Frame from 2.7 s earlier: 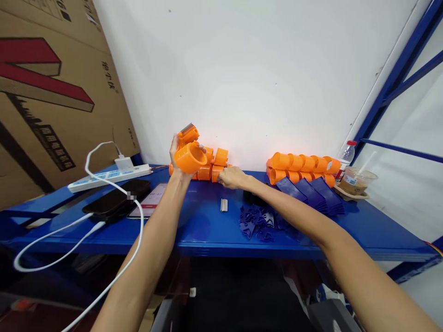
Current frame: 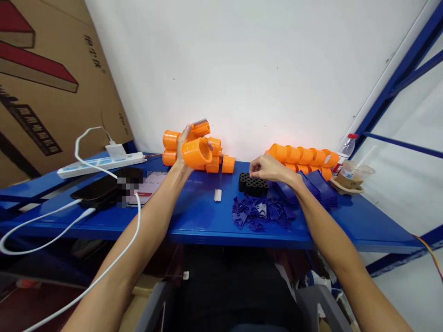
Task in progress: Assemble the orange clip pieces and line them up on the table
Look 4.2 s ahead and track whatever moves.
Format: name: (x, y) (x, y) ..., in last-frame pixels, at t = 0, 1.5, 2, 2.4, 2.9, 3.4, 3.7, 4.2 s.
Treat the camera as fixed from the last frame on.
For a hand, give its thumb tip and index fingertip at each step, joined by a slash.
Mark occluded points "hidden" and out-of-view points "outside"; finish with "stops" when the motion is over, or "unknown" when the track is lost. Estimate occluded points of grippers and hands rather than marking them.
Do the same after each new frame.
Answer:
orange plastic clip piece: (197, 148) (233, 144) stops
orange plastic clip piece: (278, 152) (278, 152) (278, 152) (278, 152) (278, 152) (272, 148) (242, 134) (199, 151)
left hand: (188, 123)/(199, 128) (189, 128)/(198, 137) (188, 130)/(198, 137) (188, 129)/(197, 137) (188, 132)/(197, 137) (194, 134)/(200, 138) (215, 128)/(219, 141) unknown
right hand: (253, 175)/(251, 179) (232, 152)/(232, 139) (227, 153)/(227, 138) (245, 149)/(242, 150) (277, 146)/(267, 134) (276, 154)/(267, 134) (247, 148)/(236, 120) (211, 170)/(207, 163)

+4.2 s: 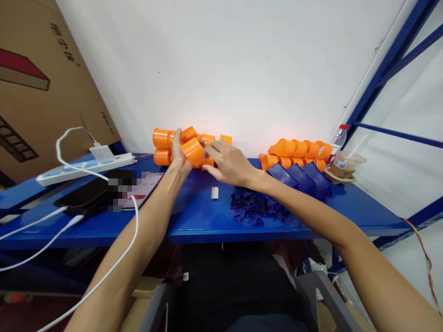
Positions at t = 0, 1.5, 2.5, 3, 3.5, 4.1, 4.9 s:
orange plastic clip piece: (192, 148) (214, 165) (217, 169) (209, 170) (207, 175) (208, 177) (218, 156)
small metal blade: hidden (242, 146) (243, 143) (242, 147) (243, 157) (241, 157) (257, 132)
right hand: (206, 167)/(201, 160) (246, 142)/(249, 147) (241, 140)/(247, 148) (241, 161)/(231, 146) (243, 175)/(224, 153) (239, 173)/(236, 159) (226, 170)/(207, 155)

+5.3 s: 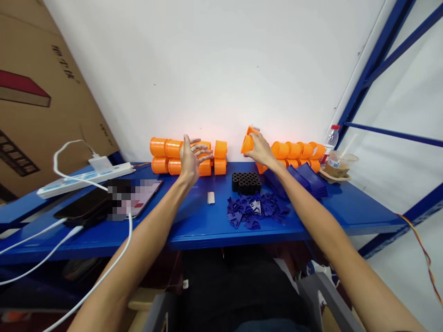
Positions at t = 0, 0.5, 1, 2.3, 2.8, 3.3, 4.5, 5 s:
orange plastic clip piece: (248, 143) (236, 163) (232, 164) stops
orange plastic clip piece: (262, 167) (262, 167) (262, 167) (254, 146) (206, 147) (204, 160) (201, 160) (200, 160)
left hand: (183, 129)/(197, 139) (177, 126)/(196, 142) (180, 126)/(196, 143) (194, 130)/(201, 143) (205, 132)/(208, 146) (193, 133)/(203, 146) (181, 136)/(195, 141) (180, 138)/(198, 144)
right hand: (243, 154)/(244, 135) (236, 170)/(234, 162) (233, 170)/(228, 159) (261, 151)/(258, 151) (215, 163)/(211, 163) (216, 152)/(208, 145) (211, 203)/(211, 198) (215, 205)/(214, 204)

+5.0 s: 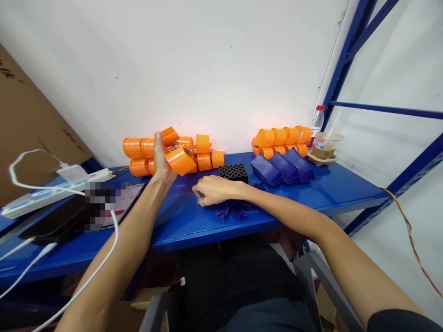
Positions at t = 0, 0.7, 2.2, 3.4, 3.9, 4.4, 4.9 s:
orange plastic clip piece: (178, 156) (179, 157) (192, 167) (185, 172) (184, 175) (184, 177) (184, 179)
small metal blade: (199, 195) hidden (220, 138) (214, 140) (212, 143) (211, 146) (210, 148)
left hand: (153, 135)/(173, 139) (163, 133)/(180, 137) (191, 140)/(208, 150) (190, 136)/(205, 153) (190, 138)/(202, 155) (193, 140)/(204, 160) (194, 142)/(206, 156)
right hand: (202, 201)/(202, 200) (204, 166)/(205, 160) (225, 141)/(226, 143) (216, 146)/(222, 145) (215, 151)/(219, 150) (215, 155)/(217, 152) (215, 157)/(213, 155)

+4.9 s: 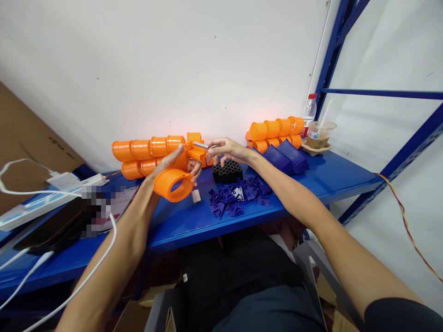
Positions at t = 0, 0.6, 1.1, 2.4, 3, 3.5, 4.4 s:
orange plastic clip piece: (176, 179) (176, 181) (176, 181) (169, 156) (196, 128) (208, 134) (207, 137)
small metal blade: (200, 145) (200, 148) (199, 146) (157, 126) (196, 106) hidden hidden
left hand: (184, 140)/(197, 154) (186, 140)/(198, 153) (185, 143)/(193, 155) (143, 132)/(168, 137) (143, 125)/(173, 131) (129, 131)/(154, 137) (131, 127)/(155, 137)
right hand: (205, 154)/(205, 152) (203, 158)/(202, 155) (203, 156)/(203, 154) (187, 168)/(176, 153) (206, 145)/(196, 118) (214, 143)/(209, 130) (205, 144)/(205, 123)

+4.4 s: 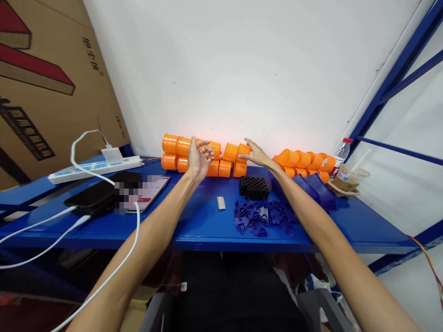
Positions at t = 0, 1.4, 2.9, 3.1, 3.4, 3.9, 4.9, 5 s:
orange plastic clip piece: (288, 158) (260, 137) hidden hidden (213, 163) (223, 171) (227, 175) (229, 175)
small metal blade: hidden hidden (221, 201) (222, 199) (248, 155) (252, 158) (253, 153) (252, 154)
left hand: (191, 129)/(205, 142) (214, 134)/(223, 144) unknown
right hand: (238, 157)/(241, 139) (259, 151)/(253, 120) (223, 207)/(222, 207) (223, 205)/(223, 204) (248, 156)/(250, 156) (256, 154)/(259, 156) stops

